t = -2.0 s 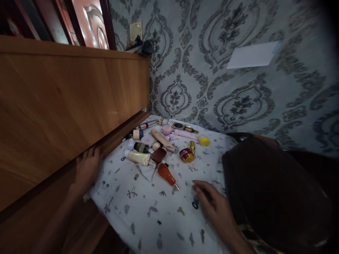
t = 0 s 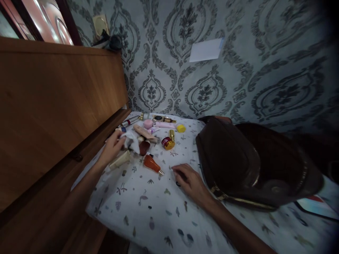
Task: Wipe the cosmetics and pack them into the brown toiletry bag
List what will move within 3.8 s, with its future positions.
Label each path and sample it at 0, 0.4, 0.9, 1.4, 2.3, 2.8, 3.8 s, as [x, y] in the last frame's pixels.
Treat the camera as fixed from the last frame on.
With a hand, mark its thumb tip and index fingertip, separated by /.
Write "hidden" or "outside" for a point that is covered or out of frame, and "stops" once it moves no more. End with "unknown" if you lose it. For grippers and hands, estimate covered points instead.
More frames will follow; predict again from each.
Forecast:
white wipe: [131, 142] [168, 185] hidden hidden hidden hidden hidden
amber jar with maroon label: [168, 143] [168, 143] [164, 147] [163, 142] [162, 142] [161, 142] hidden
left hand: [125, 137]/[125, 139] [169, 185]/[175, 184] [195, 225]/[196, 217] [193, 222]/[197, 215] [189, 222]/[197, 214] stops
right hand: [175, 172]/[170, 171] [174, 156]/[173, 147] [163, 152]/[163, 141] [158, 143]/[161, 137] [132, 138]/[132, 133] [133, 143]/[130, 137] [153, 143]/[149, 138]

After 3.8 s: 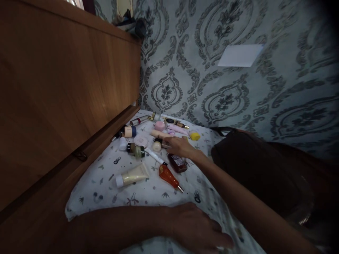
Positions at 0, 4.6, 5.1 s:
glittery gold compact: [170, 121] [205, 151] [206, 150]
slim peach tube: [160, 135] [167, 139] [167, 139]
left hand: outside/[226, 245] [164, 115]/[158, 113] [168, 115]/[166, 112]
right hand: [169, 149]/[163, 142] [207, 147]/[201, 143] unknown

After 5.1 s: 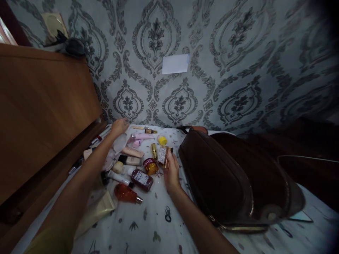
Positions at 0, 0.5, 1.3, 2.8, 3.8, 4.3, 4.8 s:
white wipe: [118, 146] [118, 153] hidden [95, 213] [138, 199] [161, 192] [164, 186]
glittery gold compact: [165, 157] [165, 156] [165, 158] [158, 183] [173, 202] [172, 220] [178, 202]
amber jar with maroon label: [150, 167] [150, 167] [145, 162] stops
left hand: [131, 127]/[129, 124] [129, 141]/[128, 137] [139, 153]/[138, 151] [93, 214]/[100, 200] [173, 197]/[174, 189] [173, 187]/[173, 191] [168, 193]/[164, 174]

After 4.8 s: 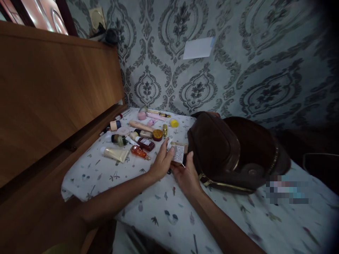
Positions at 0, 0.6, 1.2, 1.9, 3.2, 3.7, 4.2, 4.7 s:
glittery gold compact: [179, 155] [176, 155] [179, 156] [178, 149] [166, 156] [167, 156] [172, 162] [171, 158]
left hand: [172, 146]/[171, 138] [171, 145]/[174, 136] [172, 144]/[177, 139] [170, 142]/[169, 140] [165, 139]/[162, 147] [163, 138]/[168, 138] [174, 151]/[181, 149] [169, 143]/[176, 142]
right hand: [191, 151]/[175, 148] [180, 152]/[176, 145] [171, 158]/[175, 143] [170, 159]/[187, 141] [165, 168]/[172, 145] [165, 163]/[164, 157] [164, 164]/[166, 165] [174, 157]/[171, 159]

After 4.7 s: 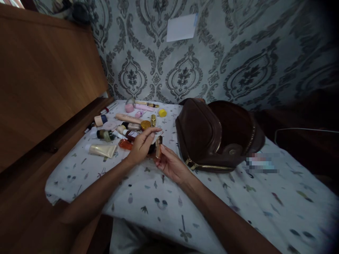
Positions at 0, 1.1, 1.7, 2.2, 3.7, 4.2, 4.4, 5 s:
white wipe: hidden [168, 139] [164, 145] [174, 148] [177, 155] [165, 145] [163, 139] [166, 138]
glittery gold compact: [158, 147] [162, 150] [162, 153] hidden [170, 141] [169, 147] [167, 148] [172, 146]
left hand: [154, 132]/[162, 131] [162, 140]/[170, 138] [170, 151]/[173, 140] [176, 162]/[178, 158] [169, 151]/[174, 152] [159, 139]/[161, 139] [156, 135]/[158, 133] [160, 138]/[158, 136]
right hand: [160, 146]/[158, 148] [169, 142]/[162, 147] [167, 137]/[163, 152] [174, 139]/[163, 148] [173, 135]/[163, 145] [175, 135]/[165, 139] [174, 134]/[167, 138] [179, 133]/[172, 137]

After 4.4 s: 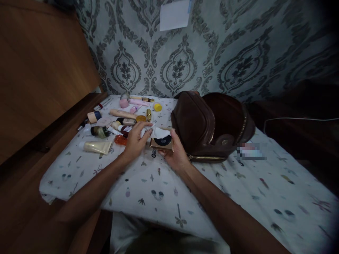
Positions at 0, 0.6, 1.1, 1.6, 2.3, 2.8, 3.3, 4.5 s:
white wipe: [158, 133] [161, 131] [163, 133] [170, 142] [166, 137] [155, 127] [154, 124] [170, 172]
glittery gold compact: [163, 141] [168, 139] [161, 139] [159, 132] [161, 132] [159, 135] [164, 130] [306, 58]
left hand: [151, 129]/[153, 127] [155, 132]/[152, 130] [157, 135]/[157, 134] [164, 144]/[165, 143] [158, 137]/[159, 136] [148, 127]/[150, 122] [150, 129]/[152, 126] [168, 151]/[166, 155]
right hand: [169, 128]/[162, 131] [173, 126]/[167, 131] [163, 133]/[164, 131] [162, 132]/[162, 129] [167, 128]/[159, 130] [169, 128]/[155, 132] [172, 128]/[161, 127] [294, 63]/[263, 70]

